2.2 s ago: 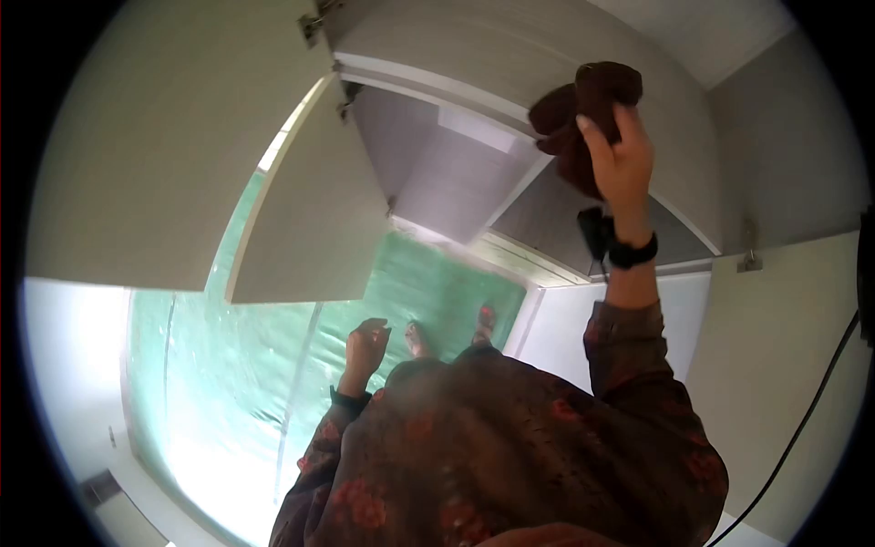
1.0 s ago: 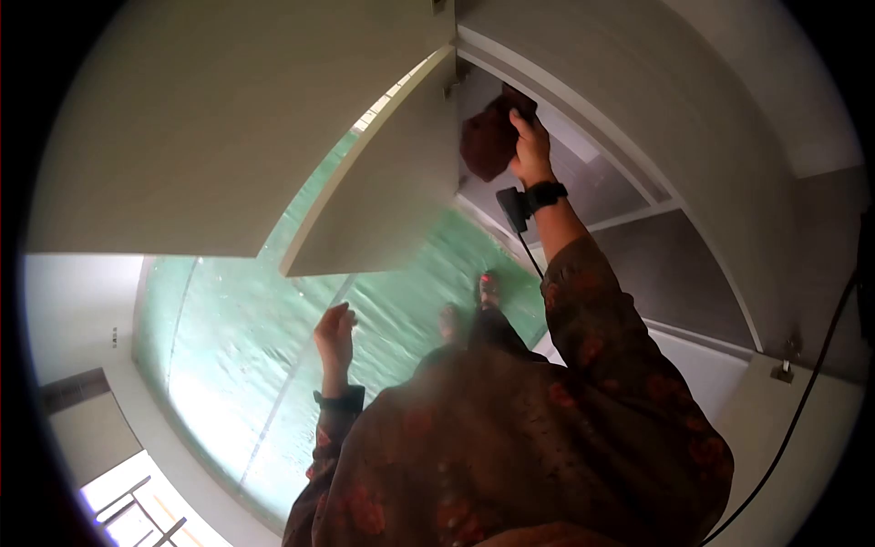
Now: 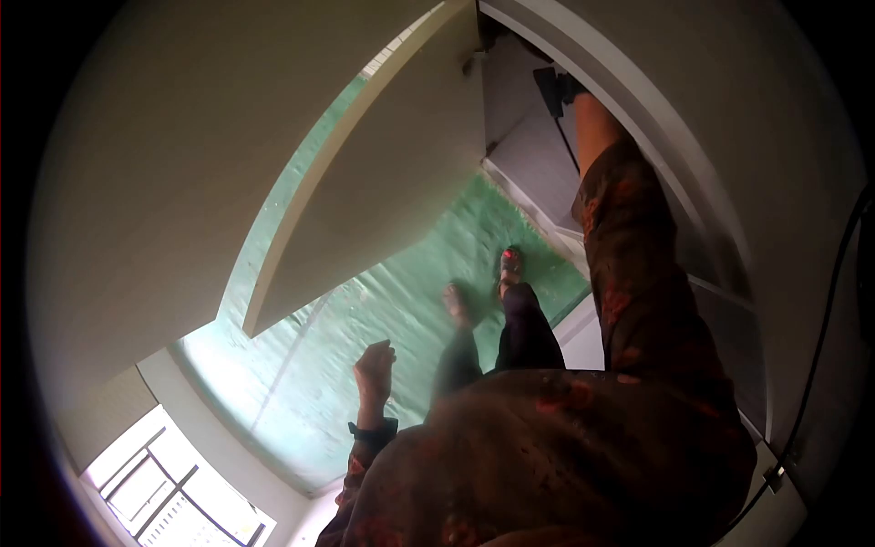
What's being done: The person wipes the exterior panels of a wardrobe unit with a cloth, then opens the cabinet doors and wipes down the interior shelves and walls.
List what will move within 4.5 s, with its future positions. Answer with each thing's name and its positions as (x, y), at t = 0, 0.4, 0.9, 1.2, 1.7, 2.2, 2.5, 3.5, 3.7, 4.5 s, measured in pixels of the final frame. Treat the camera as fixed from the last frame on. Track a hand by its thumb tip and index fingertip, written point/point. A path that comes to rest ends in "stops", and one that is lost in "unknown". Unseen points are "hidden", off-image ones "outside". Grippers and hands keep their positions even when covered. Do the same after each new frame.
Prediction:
dark brown cloth: (490, 104) (492, 109) (509, 95) (517, 177) (584, 114) (495, 216) (533, 208) (686, 228) (682, 214) (670, 177)
left hand: (387, 347)/(389, 340) (401, 358)/(402, 347) (410, 351)/(411, 341) (422, 354)/(421, 348) (421, 349)/(421, 342) (453, 267)/(451, 244) (514, 219)/(516, 206) (620, 213)/(622, 206) (617, 199)/(618, 177) (630, 175)/(624, 176)
right hand: (577, 8)/(576, 9) (501, 92)/(501, 93) (518, 70)/(517, 68) (520, 148)/(521, 147) (561, 125)/(570, 117) (493, 201)/(494, 204) (544, 209)/(546, 206) (713, 241)/(716, 241) (688, 241)/(714, 229) (653, 171)/(660, 159)

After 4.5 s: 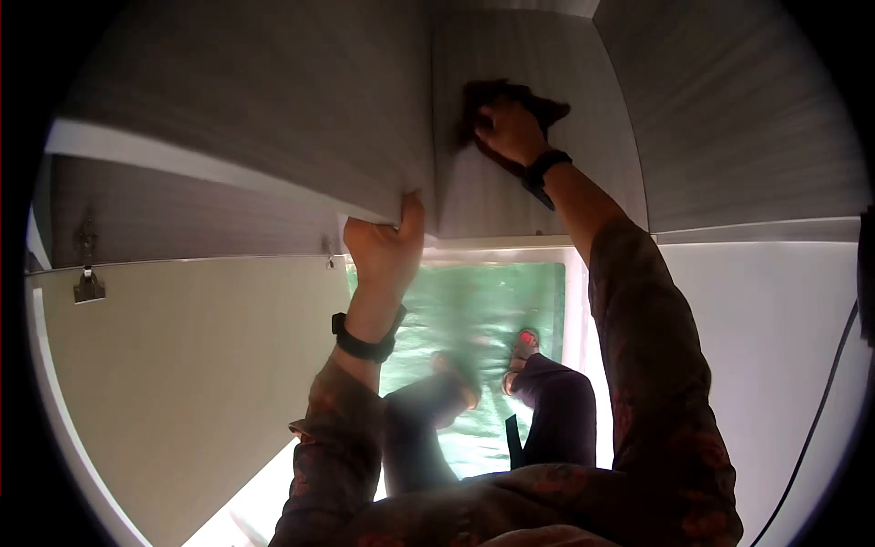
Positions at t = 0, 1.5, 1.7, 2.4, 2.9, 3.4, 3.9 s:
dark brown cloth: (506, 115) hidden (661, 23) (806, 84) (607, 143) (599, 130) (491, 242)
left hand: (406, 190)/(403, 199) (415, 201)/(410, 207) (416, 203)/(410, 209) (421, 201)/(401, 182) (417, 200)/(409, 205) (415, 198)/(407, 214) (421, 193)/(405, 183)
right hand: (480, 131)/(477, 108) outside (657, 62)/(665, 37) (809, 114)/(802, 68) (611, 157)/(608, 148) (598, 115)/(602, 99) (512, 258)/(496, 239)

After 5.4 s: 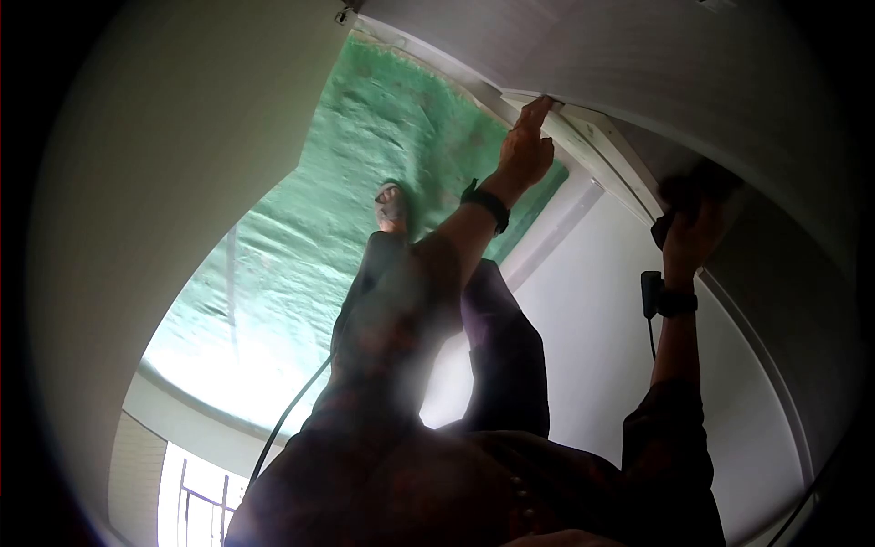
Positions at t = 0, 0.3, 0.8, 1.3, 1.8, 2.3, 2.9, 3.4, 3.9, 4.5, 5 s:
dark brown cloth: (694, 194) (692, 196) (692, 198) (686, 206) (687, 207) (691, 210) (607, 175) (468, 75) (453, 37) outside outside
left hand: (542, 137)/(546, 96) (549, 136)/(537, 103) (505, 97)/(522, 108) (498, 84)/(515, 94) (505, 90)/(517, 97) (506, 93)/(514, 100) (503, 106)/(503, 114) (426, 222)/(436, 222) (413, 201)/(424, 201) (341, 146)/(354, 139) (363, 2)/(363, 5)
right hand: (686, 199)/(696, 181) (687, 200)/(698, 182) (685, 200)/(696, 186) (688, 208)/(702, 192) (688, 209)/(708, 195) (691, 210)/(704, 196) (608, 203)/(600, 170) (475, 73)/(471, 52) (464, 4)/outside outside outside

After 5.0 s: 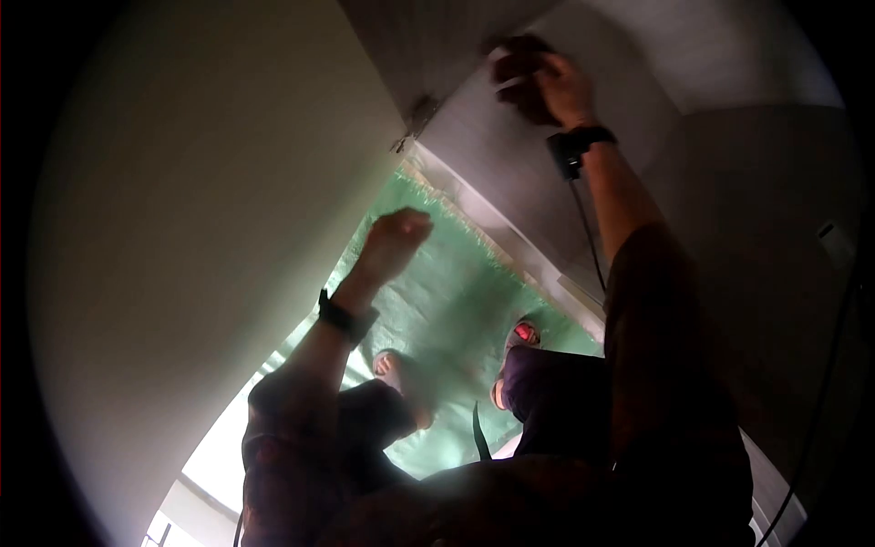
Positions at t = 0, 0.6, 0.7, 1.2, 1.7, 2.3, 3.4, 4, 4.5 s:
dark brown cloth: (524, 77) (614, 107) (611, 96) (525, 42) (620, 90) (619, 132) (570, 159) (775, 212) (623, 202)
left hand: (428, 222)/(424, 219) (482, 169)/(472, 123) (480, 172)/(473, 121) (481, 175)/(476, 120) (480, 177)/(476, 121) (482, 176)/(478, 122) (542, 140)/(544, 126) (782, 213)/(776, 189) (634, 189)/(629, 173)
right hand: (536, 68)/(534, 53) (606, 96)/(630, 83) (602, 82)/(624, 72) (516, 55)/(518, 46) (624, 86)/(629, 74) (614, 122)/(621, 124) (534, 138)/(535, 131) (665, 399)/(684, 373) (658, 340)/(666, 310)

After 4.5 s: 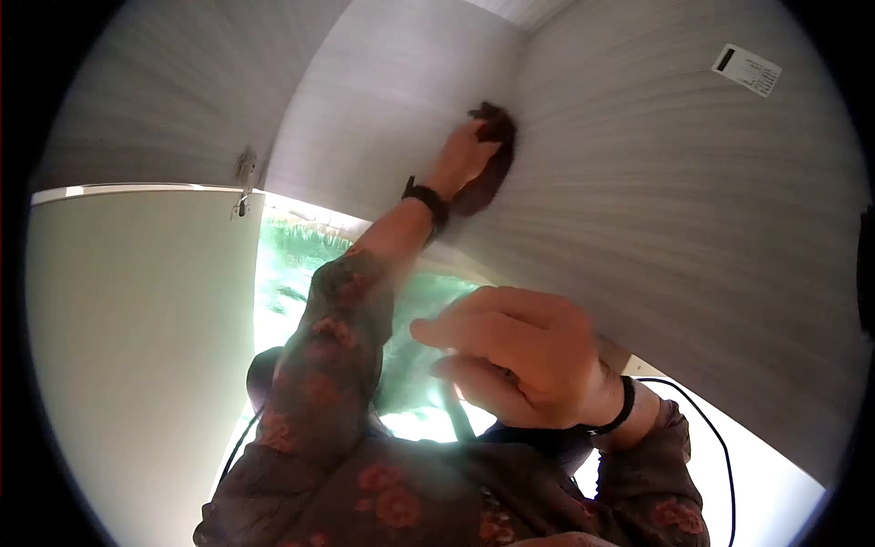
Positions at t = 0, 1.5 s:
dark brown cloth: (489, 156) (444, 210)
left hand: (494, 137)/(485, 122) (446, 185)/(457, 166)
right hand: (457, 353)/(428, 323) (458, 369)/(435, 342)

